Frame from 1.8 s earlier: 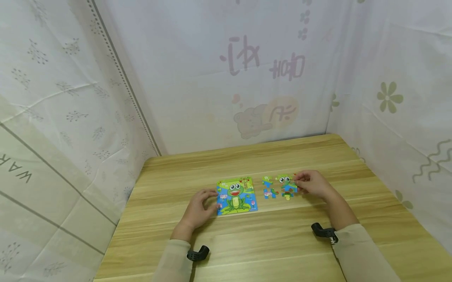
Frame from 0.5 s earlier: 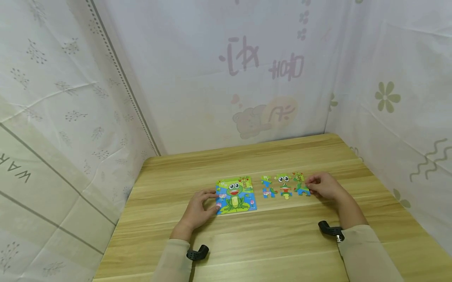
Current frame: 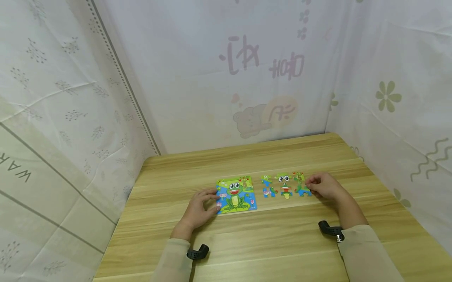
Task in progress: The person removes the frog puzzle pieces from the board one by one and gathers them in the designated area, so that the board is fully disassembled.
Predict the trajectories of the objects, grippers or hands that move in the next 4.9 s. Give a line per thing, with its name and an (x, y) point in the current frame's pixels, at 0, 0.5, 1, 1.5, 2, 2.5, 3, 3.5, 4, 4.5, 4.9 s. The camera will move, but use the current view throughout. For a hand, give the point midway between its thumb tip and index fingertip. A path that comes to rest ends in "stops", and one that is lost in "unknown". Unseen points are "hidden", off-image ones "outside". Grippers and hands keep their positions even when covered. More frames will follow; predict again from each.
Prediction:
right hand: (303, 187) (303, 187) (303, 187) (298, 181) (278, 180) (259, 183) (240, 192) (231, 201) (225, 205) stops

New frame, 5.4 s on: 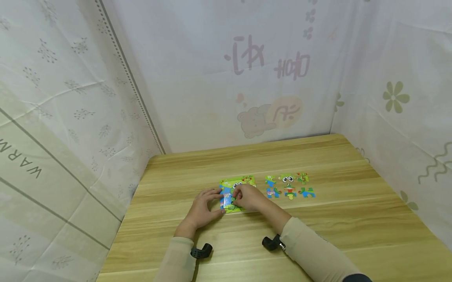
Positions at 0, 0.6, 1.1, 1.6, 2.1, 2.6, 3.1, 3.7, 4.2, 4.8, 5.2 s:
blue lily pad bottom-left corner puzzle piece: (228, 203) (229, 201) (230, 200) (231, 200) (238, 200) (244, 200) (254, 199) (263, 200) (272, 201) (274, 206) (274, 207)
right hand: (229, 203) (231, 202) (231, 202) (233, 202) (239, 201) (245, 201) (254, 199) (264, 199) (272, 201) (275, 206) (275, 207)

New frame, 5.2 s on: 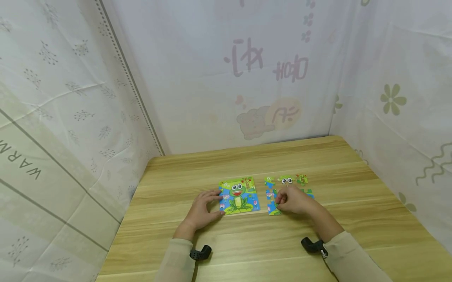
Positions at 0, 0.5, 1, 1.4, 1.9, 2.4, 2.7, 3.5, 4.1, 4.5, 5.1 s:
right hand: (274, 208) (275, 208) (274, 209) (274, 208) (271, 203) (263, 202) (255, 202) (240, 205) stops

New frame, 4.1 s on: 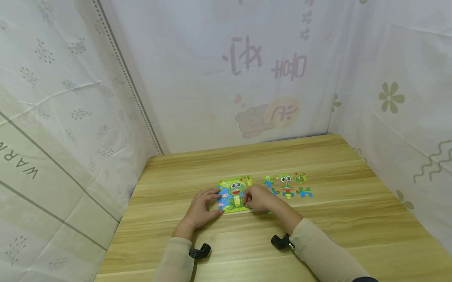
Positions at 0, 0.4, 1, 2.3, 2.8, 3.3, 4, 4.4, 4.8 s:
green frog belly puzzle piece: (238, 204) (238, 203) (238, 202) (239, 201) (239, 200) (242, 200) (252, 197) (261, 196) (271, 195)
right hand: (239, 206) (238, 203) (238, 203) (240, 202) (240, 202) (244, 201) (255, 198) (263, 197) (273, 196)

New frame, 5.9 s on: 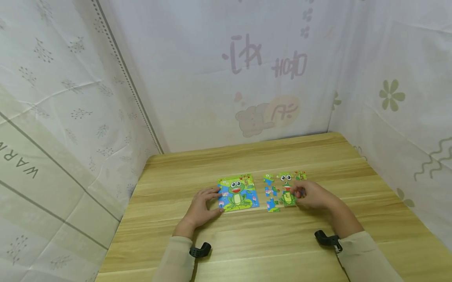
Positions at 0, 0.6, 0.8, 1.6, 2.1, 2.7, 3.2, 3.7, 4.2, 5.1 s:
right hand: (291, 199) (294, 204) (293, 205) (294, 206) (293, 202) (274, 194) (255, 196) (247, 200) stops

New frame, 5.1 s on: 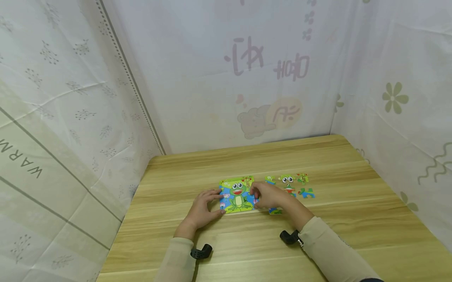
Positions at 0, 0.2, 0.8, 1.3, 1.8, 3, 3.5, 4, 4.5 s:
blue lotus bottom-right corner puzzle piece: (253, 202) (252, 201) (251, 200) (253, 199) (257, 198) (284, 195) (300, 197) (311, 204) (313, 207)
right hand: (248, 204) (248, 203) (249, 201) (250, 200) (255, 197) (284, 193) (299, 195) (311, 201) (312, 204)

